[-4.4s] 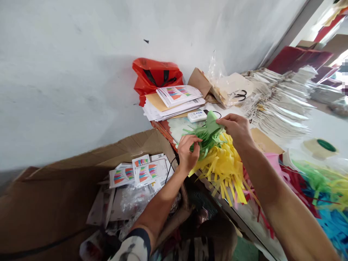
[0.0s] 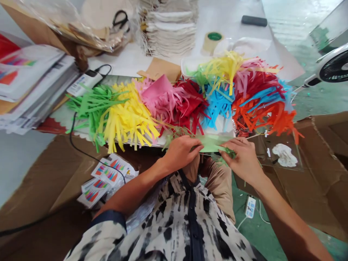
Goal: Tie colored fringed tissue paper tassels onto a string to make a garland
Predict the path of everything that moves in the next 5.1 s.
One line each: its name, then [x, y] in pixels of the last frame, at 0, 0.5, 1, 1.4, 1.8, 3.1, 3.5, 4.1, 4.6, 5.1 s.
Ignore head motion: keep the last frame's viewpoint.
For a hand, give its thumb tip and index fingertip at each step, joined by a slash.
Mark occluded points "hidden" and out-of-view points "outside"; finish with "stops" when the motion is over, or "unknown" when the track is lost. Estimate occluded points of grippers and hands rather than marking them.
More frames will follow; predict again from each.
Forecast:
light green fringed tissue paper: [212, 144] [210, 143] [209, 143] [214, 140] [220, 144] [217, 147] [214, 147] [208, 145] [207, 144] [202, 144]
left hand: [202, 147]/[200, 148] [201, 140]/[195, 141] [201, 136]/[194, 138] [210, 149]/[214, 146] [213, 160]/[218, 149] [208, 161]/[215, 150] [203, 155]/[211, 151] [197, 142]/[192, 142] [196, 140]/[195, 135] [182, 141]/[187, 144]
right hand: [221, 150]/[220, 150] [223, 145]/[225, 150] [221, 142]/[226, 148] [221, 141]/[226, 146] [268, 146]/[263, 135] [256, 139]/[254, 137] [218, 160]/[213, 150] [220, 146]/[223, 147] [220, 144]/[224, 141] [225, 156]/[217, 149]

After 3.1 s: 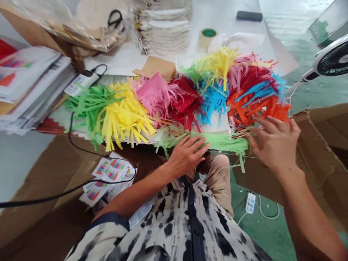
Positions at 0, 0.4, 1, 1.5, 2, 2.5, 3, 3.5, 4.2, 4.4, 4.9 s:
light green fringed tissue paper: [212, 142] [209, 142] [203, 140] [202, 140] [197, 139] [206, 139] [204, 138] [205, 138] [208, 138] [207, 138] [204, 136]
left hand: [203, 156]/[210, 145] [199, 151]/[206, 147] [191, 138]/[187, 138] [191, 136]/[190, 131] [177, 137]/[182, 140] [200, 140]/[199, 141] [192, 135]/[188, 135] [201, 140]/[204, 140] [202, 137]/[200, 137] [202, 138]/[199, 137] [194, 133]/[191, 133]
right hand: [249, 133]/[248, 132] [213, 154]/[208, 145] [215, 141]/[218, 142] [214, 139]/[219, 136] [220, 151]/[212, 144] [214, 143]/[212, 142] [217, 139]/[218, 140] [214, 142]/[206, 141] [215, 141]/[214, 140] [213, 138]/[212, 139] [212, 138]/[214, 138]

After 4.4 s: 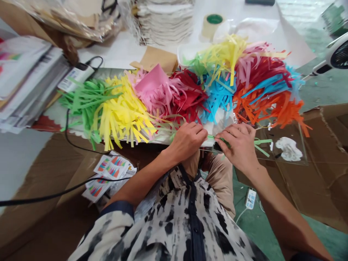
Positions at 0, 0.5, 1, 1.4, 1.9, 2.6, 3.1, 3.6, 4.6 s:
light green fringed tissue paper: [211, 137] [207, 136] [208, 143] [205, 149] [199, 184] [198, 218] [190, 208] [189, 141] [184, 152]
left hand: [206, 137]/[202, 137] [197, 132]/[193, 132] [202, 146]/[206, 144] [204, 155]/[205, 154] [219, 200]/[213, 198] outside/[221, 237] [211, 216]/[206, 195] [199, 141]/[198, 141] [187, 138]/[187, 140]
right hand: [217, 138]/[216, 139] [217, 137]/[218, 138] [216, 147]/[210, 140] [211, 155]/[206, 152] [225, 179]/[218, 175] [227, 242]/[223, 233] [212, 203]/[210, 205] [187, 46]/[188, 49] [194, 116]/[191, 111]

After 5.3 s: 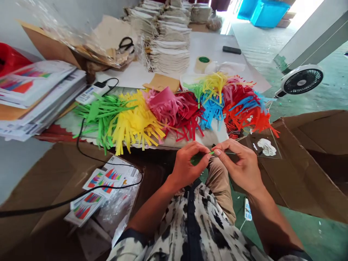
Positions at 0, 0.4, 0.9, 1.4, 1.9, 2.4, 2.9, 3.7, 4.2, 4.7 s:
light green fringed tissue paper: [198, 159] [200, 167] [200, 171] [207, 172] [203, 141] [194, 90] stops
left hand: [209, 155]/[209, 157] [213, 158]/[212, 158] [224, 164]/[217, 157] [219, 158]/[219, 166] [206, 163]/[202, 169] [192, 178]/[194, 179] [155, 219]/[157, 220] [183, 188]/[180, 186] unknown
right hand: [216, 151]/[214, 153] [217, 157]/[214, 156] [228, 159]/[223, 154] [227, 157]/[222, 151] [222, 112]/[215, 114] [195, 109]/[190, 102] [173, 189]/[169, 190] [213, 174]/[210, 177] [213, 187]/[209, 188] [208, 172]/[206, 174]

